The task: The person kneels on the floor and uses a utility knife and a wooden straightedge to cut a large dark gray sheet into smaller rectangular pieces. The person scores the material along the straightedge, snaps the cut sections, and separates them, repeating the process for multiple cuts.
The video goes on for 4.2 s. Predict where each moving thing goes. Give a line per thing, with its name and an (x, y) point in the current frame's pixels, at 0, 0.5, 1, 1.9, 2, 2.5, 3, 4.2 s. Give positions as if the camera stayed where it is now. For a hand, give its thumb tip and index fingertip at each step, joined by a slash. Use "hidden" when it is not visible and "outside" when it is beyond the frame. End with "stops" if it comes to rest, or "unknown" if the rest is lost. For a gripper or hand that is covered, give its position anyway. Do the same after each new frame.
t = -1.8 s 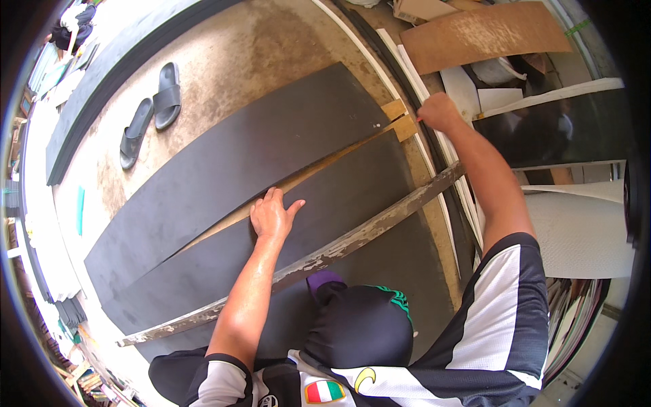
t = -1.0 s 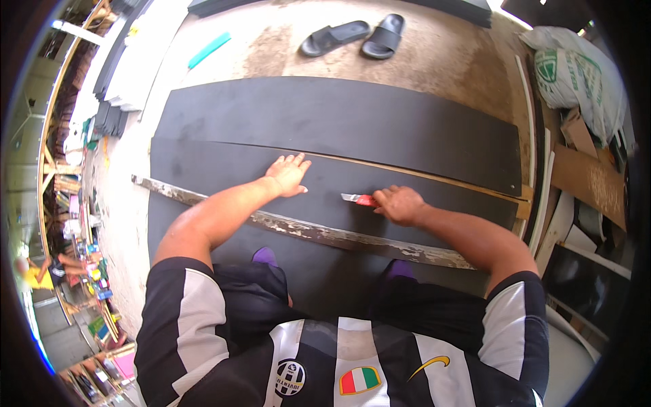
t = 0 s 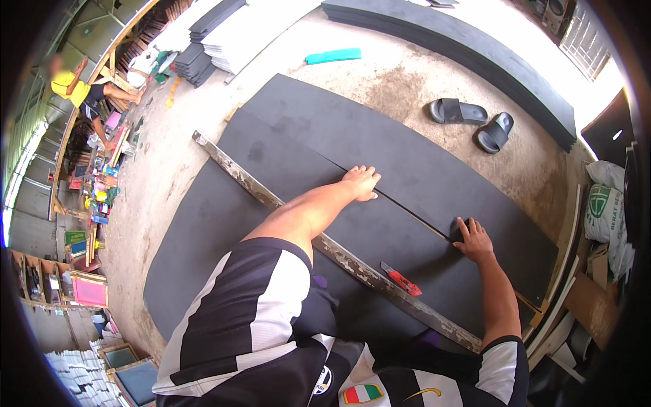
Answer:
long dark gray foam strip: (422, 178) (435, 170) (463, 135) (458, 165) (465, 170) hidden hidden hidden
left hand: (375, 196)/(376, 175) (369, 170)/(375, 152) (396, 105)/(407, 105) (401, 142)/(406, 136) (397, 144)/(405, 140) (325, 135)/(431, 4) unknown
right hand: (456, 243)/(459, 220) (478, 225)/(477, 208) (495, 214)/(506, 189) (522, 213)/(519, 203) (532, 222)/(528, 210) unknown

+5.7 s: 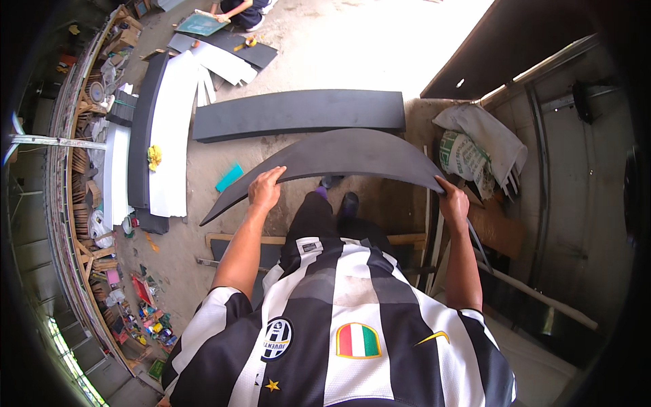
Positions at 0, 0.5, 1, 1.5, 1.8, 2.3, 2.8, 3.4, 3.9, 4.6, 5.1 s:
long dark gray foam strip: (346, 154) (334, 140) (302, 147) (285, 129) (285, 112) (301, 117) (309, 117) (308, 118) (304, 120) (290, 119) (300, 124)
left hand: (278, 185)/(284, 168) (276, 167)/(283, 150) (239, 194)/(238, 177) (212, 167)/(215, 147) (214, 137)/(221, 120) (241, 137)/(247, 123) (234, 138)/(242, 123) (230, 140)/(238, 126) (238, 140)/(243, 125) (244, 139)/(247, 124) (249, 144)/(250, 126)
right hand: (445, 194)/(438, 177) (452, 185)/(448, 169) (405, 144)/(392, 130) (351, 111)/(336, 99) (341, 101)/(327, 91) (334, 124)/(326, 115) (327, 124)/(319, 115) (323, 126)/(315, 117) (330, 127)/(321, 118) (336, 127)/(329, 118) (326, 131)/(322, 118)

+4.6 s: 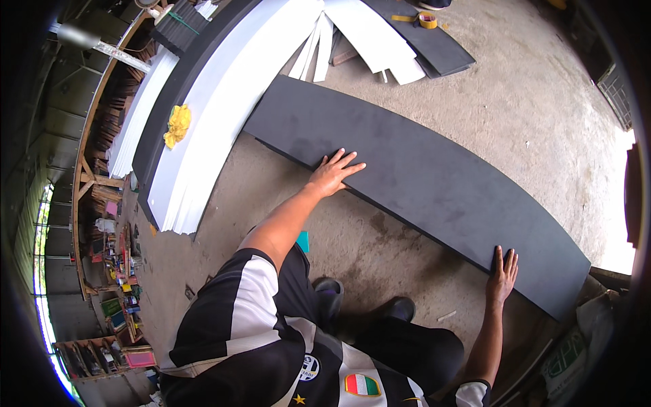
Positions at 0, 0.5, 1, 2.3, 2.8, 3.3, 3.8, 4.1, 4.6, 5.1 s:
long dark gray foam strip: (422, 178) (432, 194) (432, 194) (432, 194) (432, 194) (432, 194) (432, 194) (432, 194) (432, 194) hidden
long worn straightedge: (322, 398) (322, 398) (322, 398) (322, 398) (322, 398) (322, 398) (322, 398) (322, 398) (321, 393) (341, 383)
left hand: (343, 187)/(364, 165) (349, 205)/(367, 173) (351, 210)/(363, 178) outside outside outside (407, 390)/(395, 405) (406, 389)/(393, 403) (402, 397)/(388, 401) (419, 383)/(403, 386)
right hand: (501, 268)/(500, 247) (487, 273)/(499, 247) (475, 271)/(490, 247) unknown

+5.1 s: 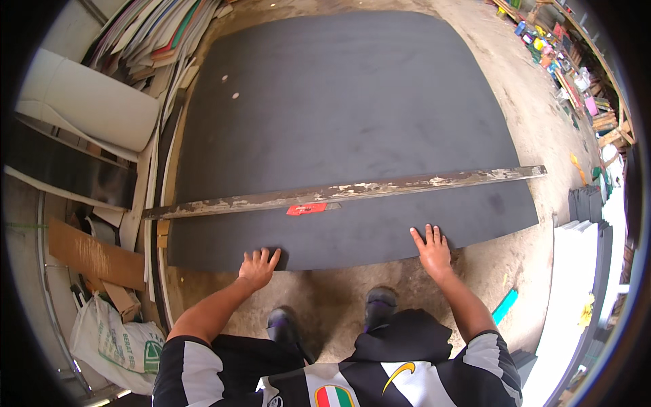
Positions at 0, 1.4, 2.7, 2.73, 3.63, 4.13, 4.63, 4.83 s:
large dark gray foam sheet: (341, 127) (366, 126) (330, 154) (324, 156) (345, 144) (351, 137) stops
long worn straightedge: (341, 191) (343, 158) (343, 158) (343, 158) (343, 158) (370, 166) (391, 160) (391, 160)
left hand: (268, 270)/(278, 249) (286, 273)/(300, 245) (308, 287)/(326, 266) (308, 287)/(326, 266) (332, 306)/(346, 271) (332, 303)/(352, 275) (323, 304)/(344, 278) (326, 297)/(345, 274)
right hand: (418, 250)/(414, 229) (400, 227)/(406, 205) (438, 280)/(432, 255) (439, 279)/(432, 255) (416, 258)/(422, 232) (401, 168)/(401, 149) (410, 203)/(419, 188) (411, 205)/(421, 189)

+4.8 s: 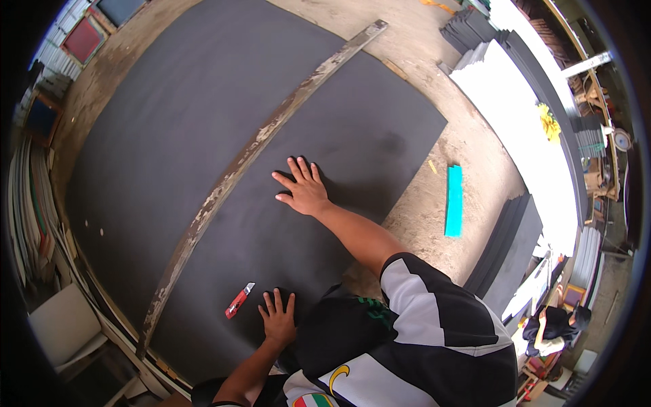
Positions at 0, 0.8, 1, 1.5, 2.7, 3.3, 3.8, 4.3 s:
teal rectangular template: (454, 201) (453, 176) (426, 158) (246, 200) (189, 395) (194, 396) stops
left hand: (296, 318)/(290, 292) (349, 215)/(338, 204) (345, 184)/(332, 177) (235, 180)/(227, 176) (222, 381)/(224, 380) stops
right hand: (281, 196)/(280, 172) (434, 202)/(454, 193) (412, 188)/(431, 174) (299, 197)/(292, 168) (190, 358)/(172, 352) (190, 352)/(173, 349) (193, 360)/(173, 355) (195, 360)/(174, 354)

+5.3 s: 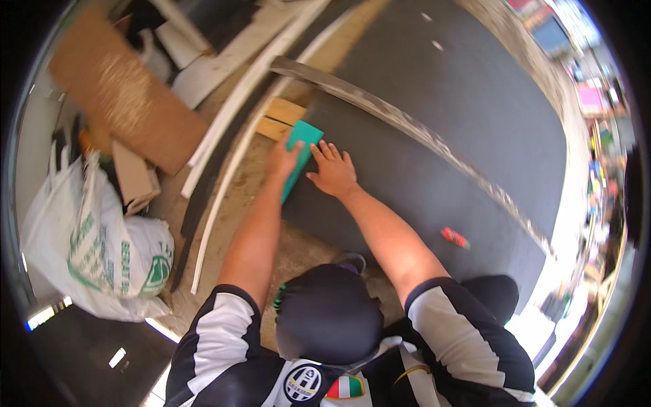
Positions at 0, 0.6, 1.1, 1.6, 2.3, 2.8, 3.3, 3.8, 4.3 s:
red utility knife: (455, 238) (454, 240) (434, 183) (319, 121) (313, 122) (312, 123) (325, 122) (420, 150) (598, 298)
teal rectangular template: (298, 158) (284, 165) (295, 157) (293, 161) (291, 161) (290, 161) (288, 159) (362, 187) (551, 328)
left hand: (300, 141)/(288, 128) (295, 140)/(281, 127) (301, 142)/(287, 129) (305, 142)/(291, 131) (304, 143)/(290, 132) (303, 144)/(287, 133) (301, 148)/(279, 134) (376, 210)/(373, 159) (540, 318)/(510, 283)
right hand: (312, 175)/(316, 148) (447, 223)/(458, 235) (424, 186)/(435, 178) (334, 132)/(325, 118) (326, 128)/(314, 119) (327, 130)/(310, 120) (338, 133)/(330, 120) (404, 171)/(406, 174) (578, 314)/(569, 320)

